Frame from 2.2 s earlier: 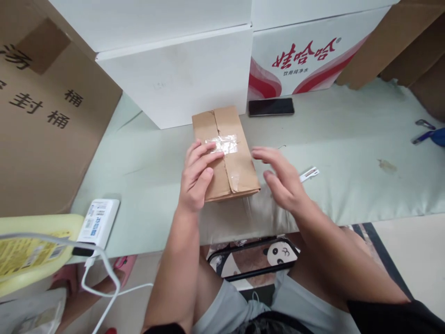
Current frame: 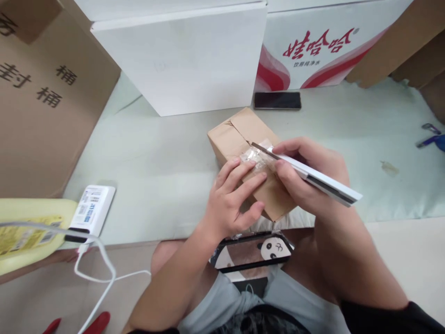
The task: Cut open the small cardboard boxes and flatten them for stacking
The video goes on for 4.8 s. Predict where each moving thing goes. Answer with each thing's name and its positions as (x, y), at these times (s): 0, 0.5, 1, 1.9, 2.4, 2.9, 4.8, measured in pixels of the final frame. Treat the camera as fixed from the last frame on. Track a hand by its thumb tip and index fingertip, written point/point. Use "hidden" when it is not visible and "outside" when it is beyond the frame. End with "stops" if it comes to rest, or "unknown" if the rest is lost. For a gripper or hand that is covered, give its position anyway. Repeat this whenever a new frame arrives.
small taped brown cardboard box: (253, 162) (252, 164) (252, 163) (253, 162) (257, 162) (207, 134) (223, 168)
white utility knife: (309, 174) (300, 175) (301, 174) (314, 184) (382, 170) (282, 155) hidden
left hand: (261, 204)/(266, 176) (262, 210)/(266, 178) (263, 209)/(266, 177) (262, 208)/(265, 178) (247, 201)/(251, 171) (166, 154)/(180, 153) unknown
right hand: (278, 162)/(273, 158) (272, 165)/(266, 161) (274, 167)/(269, 165) (282, 171)/(277, 175) (373, 153)/(355, 143) (286, 159)/(275, 141) (279, 160)/(268, 151)

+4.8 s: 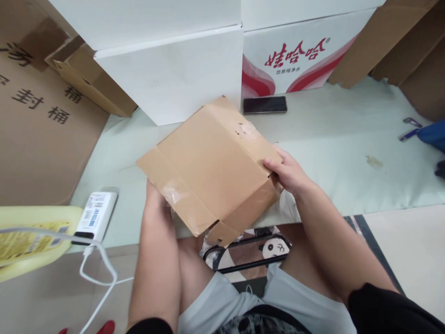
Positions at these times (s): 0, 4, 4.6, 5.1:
small taped brown cardboard box: (212, 170) (372, 30) (374, 27) (367, 47)
right hand: (260, 160)/(253, 152) (354, 64)/(376, 51) (357, 66)/(370, 60) (336, 107)/(341, 101)

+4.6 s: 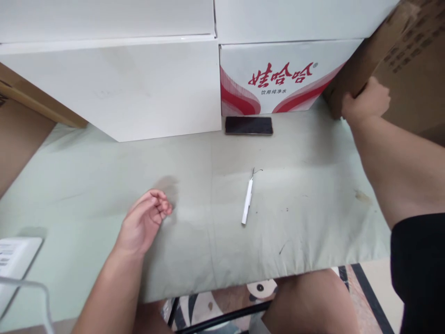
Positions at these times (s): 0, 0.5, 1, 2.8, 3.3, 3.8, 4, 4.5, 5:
small taped brown cardboard box: (371, 60) (357, 105) stops
small brown cardboard box with open flaps: (40, 100) (40, 100) (40, 100) (132, 191) (135, 220) (154, 210) (162, 216) (176, 192) (208, 183)
left hand: (162, 199)/(163, 199) (159, 198)/(159, 199) (109, 217)/(122, 214) outside/(5, 219) outside (39, 235)/(18, 181) (93, 213)/(65, 174) (80, 193)/(107, 173) (161, 201)/(183, 229)
right hand: (345, 95)/(357, 89) (325, 133)/(329, 127) (319, 169)/(306, 165) (149, 251)/(157, 258) (165, 330)/outside (194, 261)/(157, 263) (194, 259)/(166, 241) (229, 201)/(224, 190) (222, 257)/(211, 199)

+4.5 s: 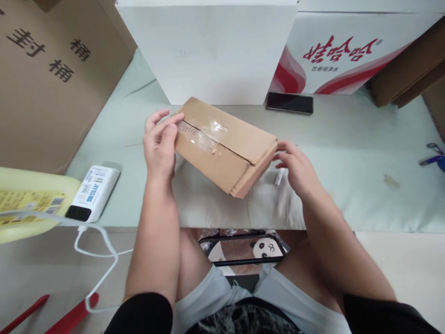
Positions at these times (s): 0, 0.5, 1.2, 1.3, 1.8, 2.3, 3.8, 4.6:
small brown cardboard box with open flaps: (224, 147) (267, 137) (278, 144) (275, 144) (278, 143) (282, 145) (276, 142) (265, 146)
white utility knife: (280, 176) (280, 176) (280, 176) (289, 155) (368, 103) (343, 152) (294, 165) (309, 170)
left hand: (175, 123)/(181, 118) (218, 147)/(225, 178) (242, 165)/(253, 145) (241, 163)/(251, 145) (245, 164)/(258, 146) (256, 170)/(265, 148) (256, 169)/(262, 150) (253, 170)/(261, 150)
right hand: (274, 155)/(267, 149) (294, 169)/(284, 133) (299, 143)/(287, 141) (287, 151)/(288, 143) (325, 130)/(327, 116) (315, 137)/(300, 132) (276, 155)/(265, 148) (288, 159)/(277, 158)

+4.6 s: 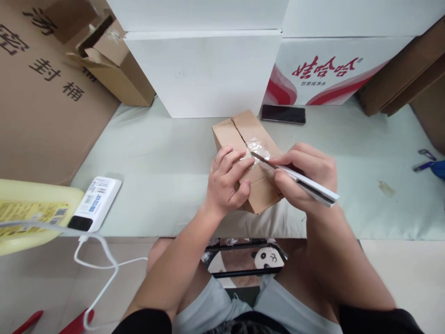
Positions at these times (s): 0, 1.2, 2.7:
small brown cardboard box with open flaps: (250, 161) (254, 161) (231, 160)
white utility knife: (298, 180) (328, 194) hidden
left hand: (247, 180)/(254, 161) (244, 181)/(252, 160) (174, 153)/(183, 154)
right hand: (278, 169)/(269, 169) (294, 180)/(283, 183) (262, 186)/(250, 166)

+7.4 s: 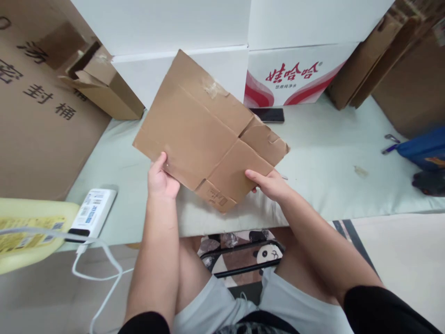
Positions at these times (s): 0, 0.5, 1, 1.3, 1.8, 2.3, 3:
small brown cardboard box with open flaps: (209, 132) outside (397, 68) stops
small brown cardboard box with open flaps: (106, 83) (106, 83) (106, 83) (106, 83) (106, 83) (109, 87) (188, 192)
left hand: (166, 151)/(164, 146) (155, 159)/(155, 160) (169, 151)/(168, 155) (157, 153)/(158, 157) (118, 166)/(123, 169) (126, 168)/(125, 172) (105, 159)/(103, 159)
right hand: (244, 172)/(243, 174) outside (406, 88)/(426, 75) (342, 117)/(343, 112) (162, 146)/(159, 143) (88, 108)/(77, 109) (207, 237)/(206, 251)

